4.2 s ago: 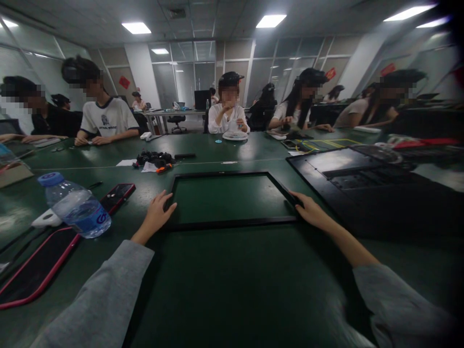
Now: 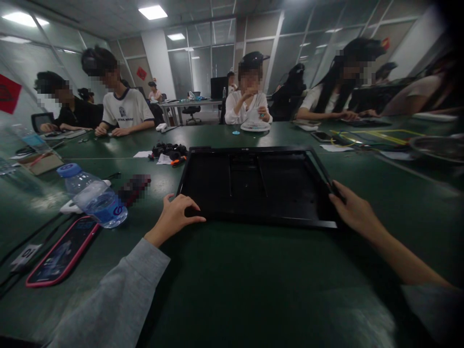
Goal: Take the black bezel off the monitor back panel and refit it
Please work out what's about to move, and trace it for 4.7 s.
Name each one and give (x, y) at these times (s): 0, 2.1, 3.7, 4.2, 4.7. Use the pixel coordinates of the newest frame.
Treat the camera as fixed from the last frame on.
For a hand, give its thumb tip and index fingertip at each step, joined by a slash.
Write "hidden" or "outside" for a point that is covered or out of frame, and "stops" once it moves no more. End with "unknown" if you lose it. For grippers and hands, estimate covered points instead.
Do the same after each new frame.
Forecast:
black rectangular monitor bezel: (254, 185) (249, 188) hidden hidden (418, 170)
black monitor back panel: (252, 186) (249, 188) hidden (457, 200) (457, 200)
left hand: (203, 217)/(198, 211) (181, 193)/(179, 191) (176, 189)/(179, 191) stops

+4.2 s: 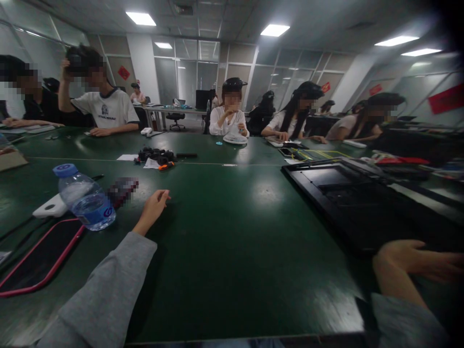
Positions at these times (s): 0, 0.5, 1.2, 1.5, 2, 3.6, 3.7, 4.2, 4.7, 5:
black rectangular monitor bezel: hidden (332, 180) (230, 197) (229, 198) (227, 201) (229, 190) (230, 181) (236, 172) (237, 181) (236, 187)
black monitor back panel: (362, 204) (362, 204) (362, 204) (362, 204) (362, 204) hidden hidden (235, 188) stops
left hand: (167, 192)/(168, 194) (167, 190)/(167, 190) (168, 195)/(169, 192) (168, 198)/(168, 195) (169, 199)/(169, 195) (189, 214)/(182, 212) (187, 211)/(181, 209) (185, 206)/(178, 203) (196, 212)/(190, 205) (197, 217)/(191, 210)

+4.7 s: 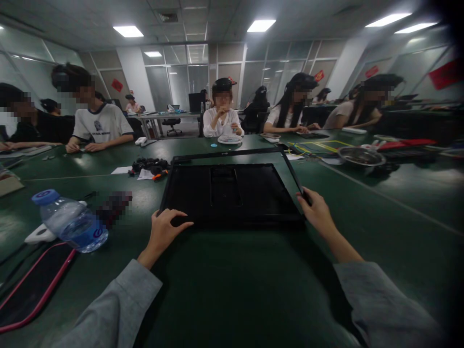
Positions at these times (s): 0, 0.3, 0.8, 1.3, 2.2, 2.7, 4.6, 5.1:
black rectangular monitor bezel: (229, 186) (229, 192) (228, 196) (228, 193) (228, 195) (229, 203) hidden (308, 170)
black monitor back panel: (227, 193) (227, 193) (227, 196) (227, 195) (227, 196) (228, 205) (361, 201) (361, 201)
left hand: (189, 222)/(183, 216) (190, 228)/(184, 221) (185, 220)/(182, 213) (167, 209)/(166, 201) (166, 201)/(164, 203) (165, 207)/(161, 212) (161, 205)/(164, 206) (162, 204)/(163, 202)
right hand: (295, 197)/(296, 189) (295, 204)/(295, 195) (289, 205)/(291, 196) (290, 202)/(290, 195) (288, 198)/(287, 198) (282, 197)/(282, 186) unknown

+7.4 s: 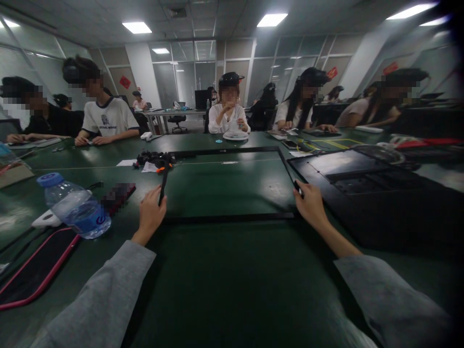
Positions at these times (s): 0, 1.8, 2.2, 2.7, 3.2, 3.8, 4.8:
black rectangular monitor bezel: (229, 185) (231, 173) (234, 170) (232, 183) (232, 188) (227, 191) (237, 202)
black monitor back panel: (371, 189) (363, 205) (241, 191) (231, 189) (232, 190) (227, 192) (236, 202)
left hand: (165, 196)/(164, 187) (183, 209)/(180, 206) (180, 207)/(176, 204) (188, 214)/(183, 209) (187, 212)/(183, 201) (162, 199)/(159, 195) (159, 195)/(161, 206)
right hand: (294, 189)/(294, 179) (372, 234)/(448, 231) (300, 206)/(299, 190) (298, 191)/(297, 184) (298, 198)/(298, 190) (286, 196)/(288, 190) (297, 194)/(297, 182)

